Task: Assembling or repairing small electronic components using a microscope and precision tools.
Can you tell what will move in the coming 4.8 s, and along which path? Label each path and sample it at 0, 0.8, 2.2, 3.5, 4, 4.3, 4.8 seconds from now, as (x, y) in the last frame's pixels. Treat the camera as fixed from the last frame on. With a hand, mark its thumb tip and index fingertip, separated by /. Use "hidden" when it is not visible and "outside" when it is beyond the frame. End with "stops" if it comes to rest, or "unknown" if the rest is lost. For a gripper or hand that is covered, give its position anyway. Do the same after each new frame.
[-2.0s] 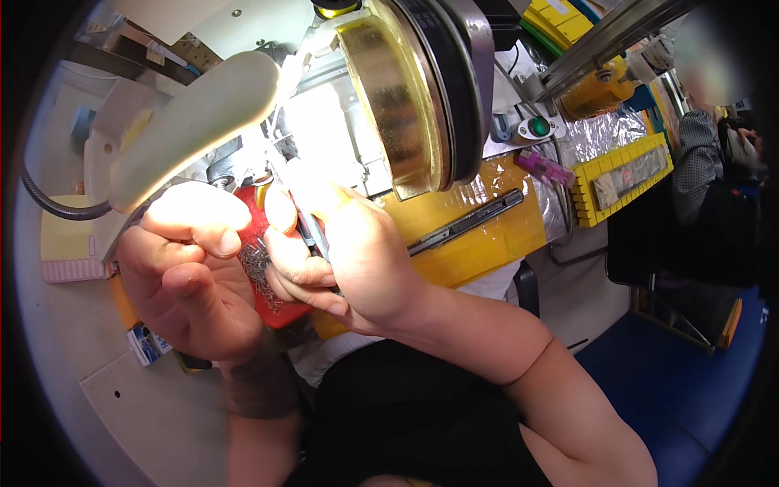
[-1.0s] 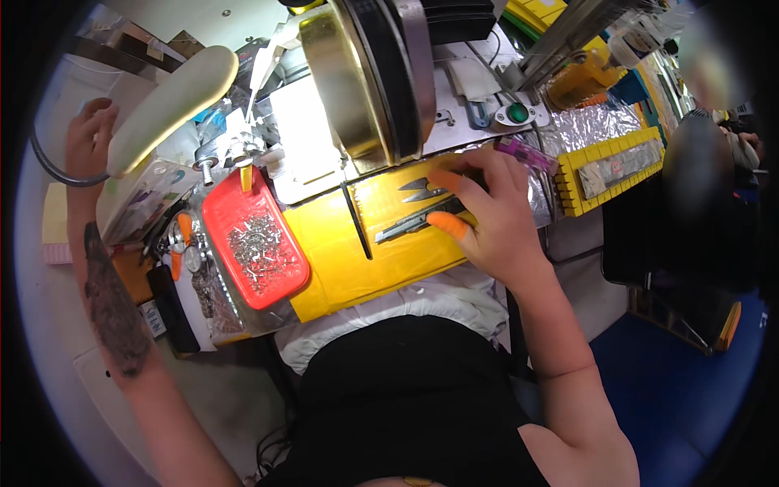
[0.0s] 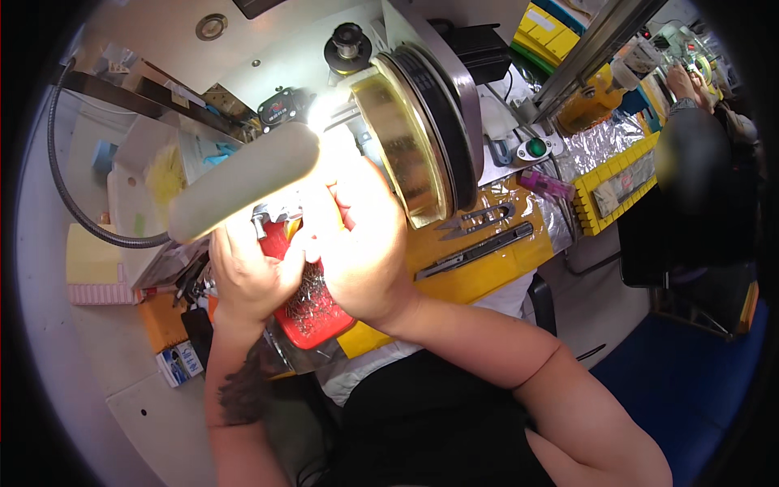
small white glue bottle: (634, 63) (634, 63) hidden (506, 297) (337, 243) (345, 238) (695, 96)
left hand: (298, 227)/(262, 182) (324, 148)/(339, 26) (328, 247)/(307, 238) (338, 235)/(329, 234) (341, 233)/(334, 230) (337, 232)/(333, 234) (328, 234)/(324, 232)
right hand: (313, 192)/(303, 189) (320, 184)/(309, 176) (353, 238)/(351, 236) (697, 300)/(651, 119) (462, 208)/(457, 82) (476, 199)/(456, 79) (703, 83)/(705, 79)

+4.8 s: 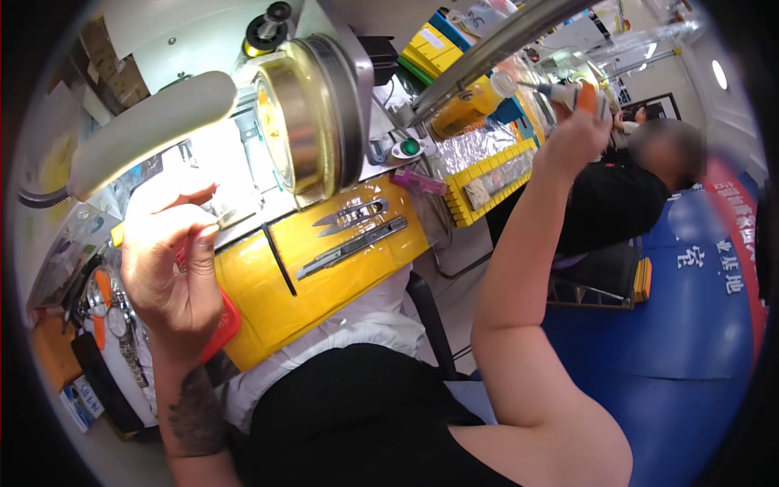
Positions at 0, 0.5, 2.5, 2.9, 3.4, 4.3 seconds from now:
black utility knife: (353, 247) (353, 247) (362, 273) (360, 277) (394, 260) (381, 234)
small white glue bottle: (572, 96) (513, 77) stops
left hand: (211, 226)/(208, 221) (205, 222)/(207, 214) (209, 221)/(207, 212) (208, 221)/(209, 215) (217, 221)/(212, 214) (214, 166)/(216, 158)
right hand: (583, 88)/(586, 85) (417, 202)/(423, 178) (315, 283)/(326, 229) (310, 279)/(319, 231) (444, 275)/(412, 238) (330, 126)/(321, 108)

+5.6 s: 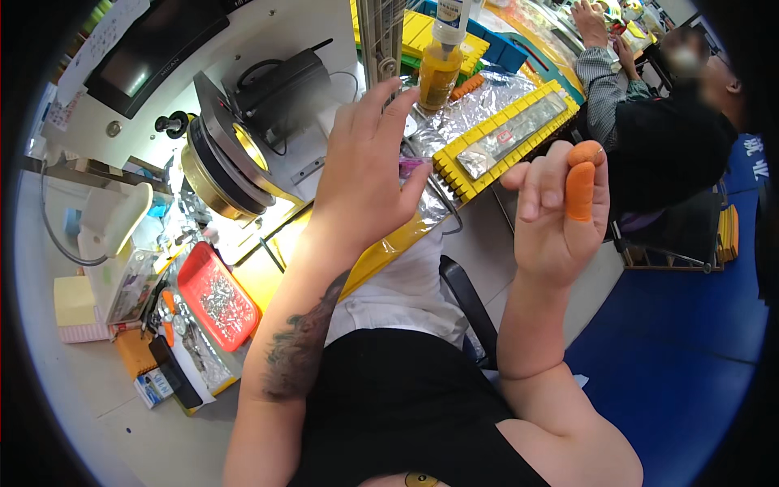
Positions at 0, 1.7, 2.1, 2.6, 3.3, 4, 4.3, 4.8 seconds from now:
left hand: (418, 165)/(417, 90) (434, 194)/(449, 120) (435, 208)/(441, 142) (447, 246)/(473, 209) (519, 196)/(540, 173) (536, 154)/(555, 122) (536, 150)/(557, 123) (378, 333)/(377, 323)

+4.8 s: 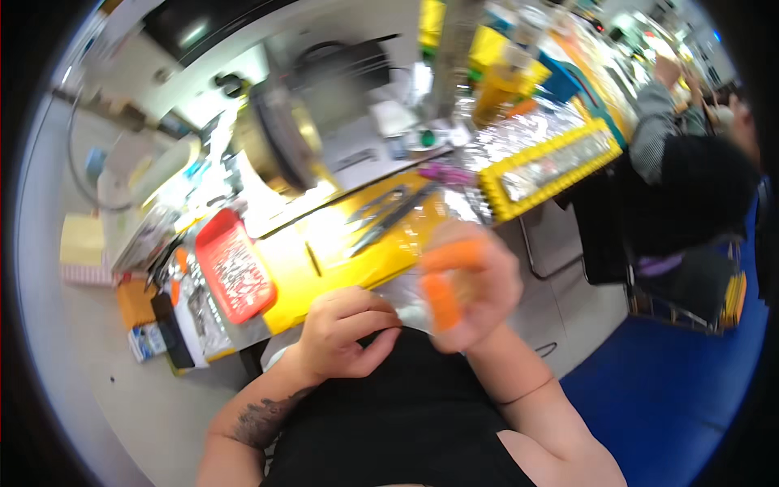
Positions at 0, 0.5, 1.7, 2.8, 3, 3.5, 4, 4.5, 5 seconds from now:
left hand: (393, 335)/(396, 325) (274, 330)/(269, 326) (195, 236)/(200, 237) (172, 303)/(163, 294) (169, 286)/(163, 282) (168, 284)/(165, 279) (218, 304)/(210, 293) (229, 281)/(225, 277) (222, 277)/(220, 275)
right hand: (422, 273)/(433, 260) (231, 185)/(229, 188) (267, 330)/(270, 324) (268, 316)/(275, 309) (272, 318)/(278, 311) (270, 320)/(274, 312) (268, 317)/(272, 311) (263, 308)/(265, 300) (241, 278)/(241, 264)

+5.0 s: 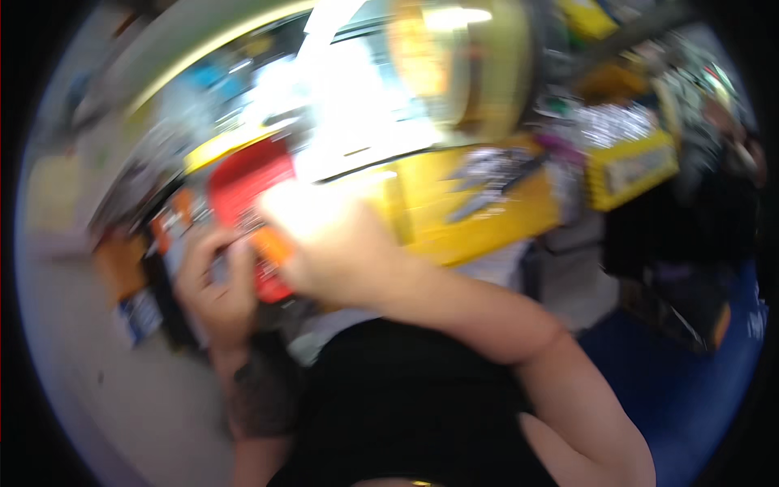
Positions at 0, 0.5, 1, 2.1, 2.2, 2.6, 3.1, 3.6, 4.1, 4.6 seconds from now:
black smartphone: (162, 319) (162, 319) (162, 319) (162, 319) (162, 319) (162, 319) (162, 319) (162, 319) (162, 319) (161, 301)
black and clear pen: hidden hidden hidden hidden hidden hidden hidden hidden (139, 253) (194, 300)
left hand: (241, 243)/(237, 240) (229, 239)/(225, 231) (196, 255)/(199, 246) (222, 110)/(230, 88) (227, 121)/(232, 93) (227, 156)/(246, 91) (265, 158)/(244, 89) (130, 256)/(124, 247) (142, 285)/(132, 273) (181, 307)/(166, 297)
right hand: (274, 245)/(275, 226) (240, 246)/(249, 228) (228, 261)/(230, 254) (288, 88)/(281, 85) (288, 90)/(280, 93) (284, 90)/(280, 96) (281, 139)/(269, 93) (293, 251)/(289, 228) (215, 304)/(182, 280) (175, 298)/(165, 282)

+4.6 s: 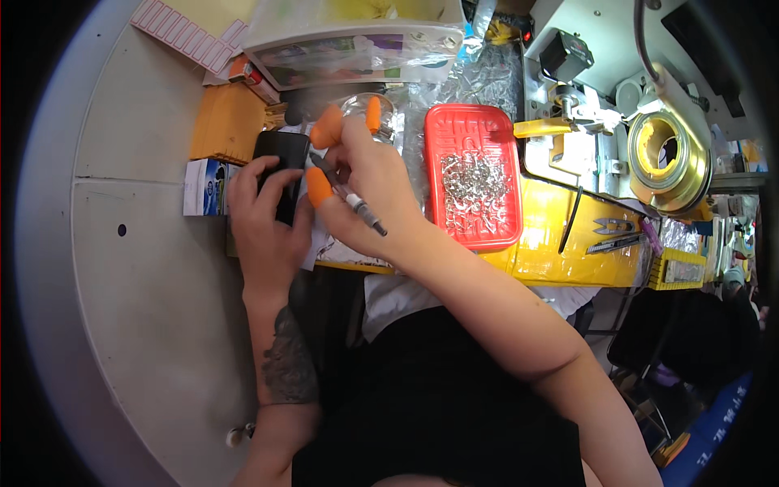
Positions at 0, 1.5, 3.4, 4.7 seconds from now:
black smartphone: (278, 174) (277, 174) hidden (313, 214)
left hand: (300, 194)/(295, 174) (307, 195)/(295, 172) (571, 112)/(565, 102) (568, 326)/(572, 322)
right hand: (324, 179)/(326, 156) (333, 189)/(337, 165) (658, 253)/(667, 248) (618, 381)/(625, 365)

